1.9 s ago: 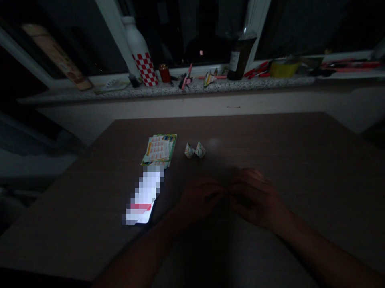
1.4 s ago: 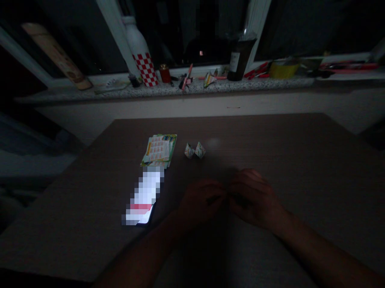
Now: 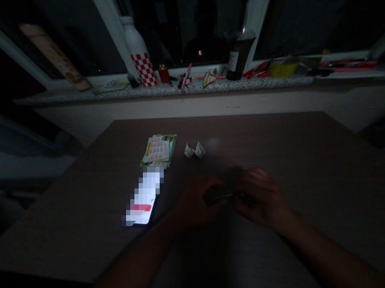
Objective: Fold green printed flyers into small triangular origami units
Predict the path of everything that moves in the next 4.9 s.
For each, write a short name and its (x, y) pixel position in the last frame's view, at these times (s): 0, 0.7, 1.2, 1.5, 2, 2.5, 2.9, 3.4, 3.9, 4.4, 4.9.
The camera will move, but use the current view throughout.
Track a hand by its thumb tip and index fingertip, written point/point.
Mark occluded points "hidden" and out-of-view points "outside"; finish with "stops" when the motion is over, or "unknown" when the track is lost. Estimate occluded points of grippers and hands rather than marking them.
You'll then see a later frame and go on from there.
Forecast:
folded printed paper flyer: (227, 196) (227, 192) (226, 189) (225, 192) (224, 206) (224, 219) (224, 207) (227, 194) (227, 197) (227, 195) (227, 192)
left hand: (225, 201)/(224, 189) (223, 196)/(223, 198) (221, 190)/(218, 191) (225, 196)/(224, 193) (230, 201)/(227, 205) (234, 212)/(230, 213) (228, 199)/(230, 196) (225, 195)/(225, 196) (224, 199)/(226, 200) (233, 208)/(233, 210) (220, 194)/(222, 197)
right hand: (236, 196)/(236, 197) (242, 193)/(239, 194) (245, 184)/(240, 176) (235, 189)/(234, 190) (234, 201)/(229, 193) (236, 211)/(230, 202) (233, 201)/(234, 200) (230, 195)/(230, 192) (231, 200)/(230, 196) (233, 206)/(235, 209) (239, 198)/(237, 198)

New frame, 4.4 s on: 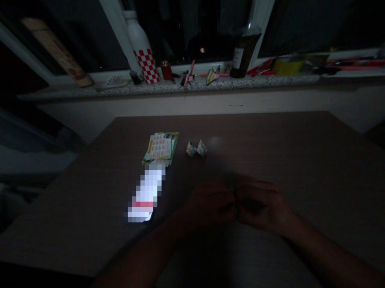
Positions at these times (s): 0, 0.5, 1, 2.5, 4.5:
folded printed paper flyer: (230, 193) (230, 191) (231, 191) (226, 177) (228, 184)
left hand: (236, 207)/(236, 209) (223, 192)/(225, 195) (230, 195)/(231, 197) (213, 180)/(214, 180) (223, 194)/(230, 189)
right hand: (236, 205)/(239, 208) (243, 197)/(241, 196) (235, 197)/(237, 204) (238, 183)/(240, 189) (234, 194)/(236, 201)

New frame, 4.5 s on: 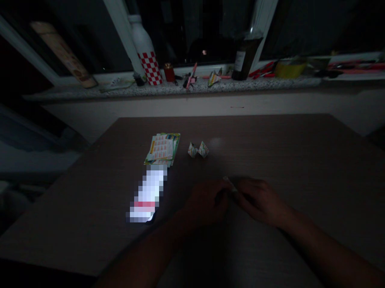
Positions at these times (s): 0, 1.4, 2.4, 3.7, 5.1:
left hand: (225, 195)/(231, 190) (233, 193)/(235, 189) (240, 201)/(239, 195) (227, 186)/(229, 185) (231, 199)/(232, 198)
right hand: (236, 196)/(238, 202) (242, 186)/(241, 189) (237, 187)/(237, 190) (238, 189)/(237, 185) (238, 200)/(234, 201)

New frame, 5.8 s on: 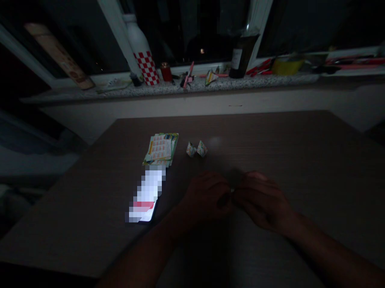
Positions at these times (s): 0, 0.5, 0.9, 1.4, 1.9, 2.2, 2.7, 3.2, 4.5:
folded printed paper flyer: (232, 191) (229, 193) (231, 191) (235, 192) (235, 195) (237, 195) (239, 197) (233, 186) (235, 194)
left hand: (230, 196)/(229, 197) (217, 192)/(219, 192) (226, 196)/(227, 189) (230, 195)/(232, 191) (230, 200)/(231, 198) (235, 205)/(235, 204) (232, 201)/(235, 201) (220, 187)/(220, 186) (227, 191)/(229, 193)
right hand: (238, 199)/(233, 201) (242, 199)/(240, 199) (242, 196)/(238, 197) (243, 196)/(241, 194) (242, 201)/(240, 199) (240, 204)/(240, 205) (247, 197)/(249, 201) (245, 190)/(244, 186) (246, 192)/(249, 196)

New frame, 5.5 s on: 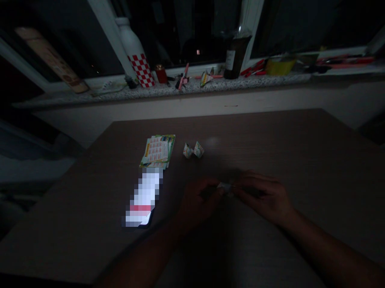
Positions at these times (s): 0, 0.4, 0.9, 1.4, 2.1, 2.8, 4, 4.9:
folded printed paper flyer: (226, 189) (226, 199) (228, 196) (229, 200) (222, 192) stops
left hand: (222, 190)/(222, 188) (223, 191)/(224, 194) (224, 193)/(224, 195) (225, 195)/(226, 197) (216, 191)/(216, 182) (219, 199)/(220, 196) (214, 188)/(211, 188) (215, 186)/(210, 187)
right hand: (235, 191)/(233, 190) (235, 196)/(232, 198) (232, 195)/(231, 196) (233, 199)/(231, 201) (232, 186)/(231, 190) (232, 197)/(225, 195) (225, 184)/(229, 190) (225, 183)/(230, 190)

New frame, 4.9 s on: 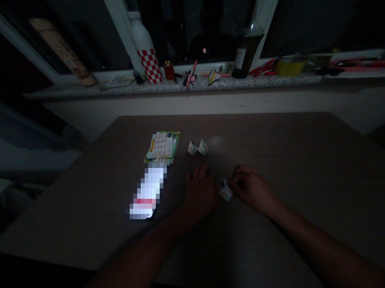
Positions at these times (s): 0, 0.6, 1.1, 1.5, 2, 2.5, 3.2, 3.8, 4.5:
folded printed paper flyer: (226, 190) (227, 190) (228, 191) (228, 190) (227, 189) (228, 188) (229, 185) (233, 184) (236, 184)
left hand: (219, 183)/(214, 185) (224, 188)/(224, 180) (224, 191)/(225, 181) (222, 191)/(224, 182) (223, 190)/(224, 181) (223, 190)/(224, 181) (227, 185)/(225, 182) (230, 188)/(227, 190) (228, 185)/(226, 189)
right hand: (230, 182)/(234, 189) (230, 182)/(233, 188) (229, 181)/(234, 188) (226, 182)/(233, 188) (231, 184)/(234, 189) (236, 183)/(231, 183) (232, 183)/(232, 179) (232, 186)/(235, 180) (236, 185)/(251, 182)

